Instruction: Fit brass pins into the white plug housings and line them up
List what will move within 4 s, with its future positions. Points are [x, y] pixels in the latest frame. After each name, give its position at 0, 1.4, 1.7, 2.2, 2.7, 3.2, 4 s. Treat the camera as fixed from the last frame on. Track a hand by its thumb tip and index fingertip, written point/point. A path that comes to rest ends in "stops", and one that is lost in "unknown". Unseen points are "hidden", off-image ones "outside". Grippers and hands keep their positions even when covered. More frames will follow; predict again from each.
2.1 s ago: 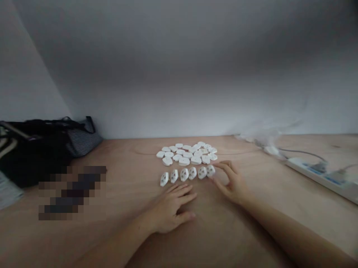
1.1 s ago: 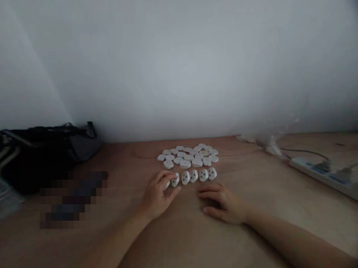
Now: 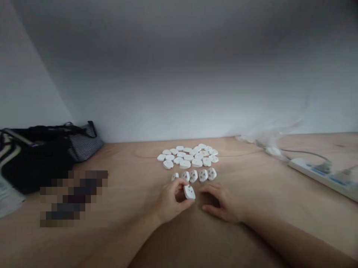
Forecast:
white plug housing: [190, 192] [164, 183] stops
white plug housing: [175, 177] [175, 177] [175, 177] [194, 189] [200, 190] [177, 177] [179, 178]
left hand: [193, 200]/[189, 187] [169, 188]/[170, 174] [176, 187]/[177, 169] [195, 198]/[193, 180] [200, 200]/[197, 182] [179, 186]/[178, 172] [189, 183]/[192, 166]
right hand: [206, 210]/[198, 192] [207, 213]/[196, 195] [207, 213]/[196, 195] [210, 204]/[202, 186] [210, 203]/[200, 194] [210, 208]/[200, 200] [210, 208]/[200, 200]

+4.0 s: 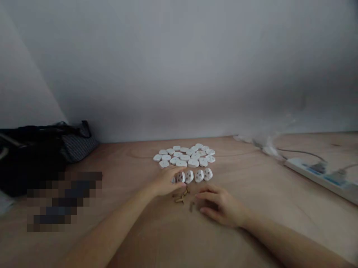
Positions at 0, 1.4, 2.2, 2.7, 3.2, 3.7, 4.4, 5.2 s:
white plug housing: [189, 176] [189, 176] [189, 174] [197, 194] [200, 202] [197, 200] [200, 198] [209, 192]
left hand: [184, 185]/[187, 168] [180, 187]/[183, 173] [192, 183]/[195, 167] [198, 202]/[199, 188] [204, 210]/[203, 198] [203, 208]/[201, 197] [199, 208]/[202, 195] [198, 201]/[198, 200]
right hand: [205, 211]/[195, 203] [205, 211]/[195, 204] [205, 211]/[196, 205] [211, 192]/[207, 190] [210, 195]/[211, 198] [210, 198]/[210, 201] [202, 205]/[198, 190] [208, 191]/[203, 186]

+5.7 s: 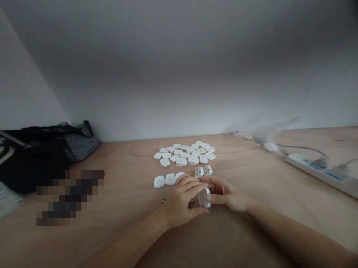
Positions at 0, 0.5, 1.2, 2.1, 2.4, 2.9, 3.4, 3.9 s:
white plug housing: [204, 197] [193, 174] hidden [190, 176] stops
white plug housing: [199, 172] [199, 172] [199, 171] [202, 192] [200, 190] [200, 173] stops
white plug housing: [208, 170] [208, 170] [208, 170] [208, 170] [208, 170] [208, 170] [210, 171] [210, 184]
left hand: [211, 216]/[210, 187] [196, 182]/[194, 169] [203, 182]/[206, 163] [207, 204]/[200, 184] [205, 201]/[197, 183] [201, 182]/[201, 160] [203, 182]/[206, 161] [182, 218]/[189, 198]
right hand: [209, 198]/[199, 181] [207, 191]/[201, 182] [209, 186]/[212, 192] [210, 192]/[200, 191] [213, 195]/[200, 194] [214, 178]/[212, 167] [210, 177]/[208, 166] [211, 193]/[205, 176]

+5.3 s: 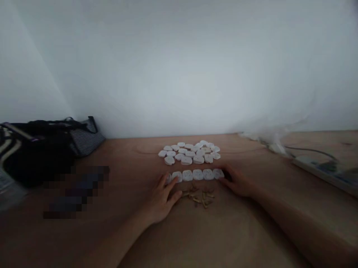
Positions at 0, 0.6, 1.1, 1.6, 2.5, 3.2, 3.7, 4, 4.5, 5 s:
white plug housing: [167, 178] [167, 178] [167, 178] [167, 178] [169, 173] [200, 187] [199, 188] [199, 189] [199, 191] [196, 195]
brass pin: hidden hidden hidden hidden hidden hidden [180, 193] [186, 191] [193, 192] [193, 193]
left hand: [180, 192]/[177, 178] [177, 204]/[174, 196] [181, 199]/[173, 176] [189, 207]/[185, 177] [172, 178]/[172, 165] [187, 203]/[186, 181] [179, 193]/[178, 193] [186, 187]/[184, 190] [192, 192]/[188, 196] [194, 196]/[191, 185]
right hand: [221, 178]/[217, 170] [207, 208]/[203, 194] [210, 205]/[207, 178] [213, 201]/[208, 172] [202, 200]/[196, 182] [199, 202]/[195, 183] [200, 200]/[197, 184] [199, 201]/[196, 184] [199, 204]/[196, 186] [197, 209]/[192, 186]

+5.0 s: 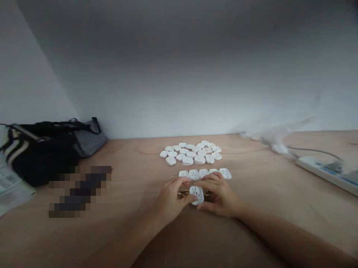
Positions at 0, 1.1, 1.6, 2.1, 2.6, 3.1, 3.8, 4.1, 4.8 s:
brass pin: hidden [179, 189] [194, 188] [195, 189] [196, 191] [194, 186] [194, 188] stops
brass pin: hidden hidden hidden hidden hidden [210, 194] [203, 191] [201, 192] [200, 193]
left hand: [195, 196]/[192, 185] [177, 188]/[177, 191] [193, 189]/[194, 185] [196, 192]/[201, 183] [200, 211]/[200, 186] [195, 202]/[196, 182] [199, 204]/[195, 186] stops
right hand: [198, 209]/[193, 186] [200, 206]/[195, 187] [200, 209]/[193, 187] [199, 210]/[195, 187] [200, 214]/[197, 188] [212, 193]/[212, 192] [207, 190]/[203, 189] [204, 193]/[203, 193] [201, 205]/[197, 186]

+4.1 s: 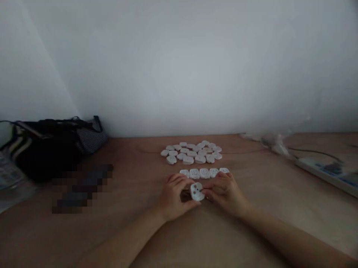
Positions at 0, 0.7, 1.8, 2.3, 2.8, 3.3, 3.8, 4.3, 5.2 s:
white plug housing: [197, 191] [198, 192] [173, 176] [176, 174] [176, 174] [175, 173] [173, 175] stops
white plug housing: [184, 173] [184, 173] [184, 173] [184, 173] [200, 190] [204, 193] stops
left hand: [201, 204]/[197, 186] [201, 202]/[198, 186] [174, 184]/[175, 170] [184, 183]/[186, 166] [197, 198]/[202, 173] [179, 169]/[180, 165] [173, 185]/[179, 167] [189, 195]/[189, 193] [193, 194]/[192, 198]
right hand: [204, 191]/[203, 192] [201, 203]/[197, 184] [205, 194]/[202, 184] [205, 196]/[202, 186] [203, 204]/[201, 180] [205, 205]/[200, 187] [205, 206]/[201, 187] [205, 203]/[201, 185] [204, 206]/[199, 187]

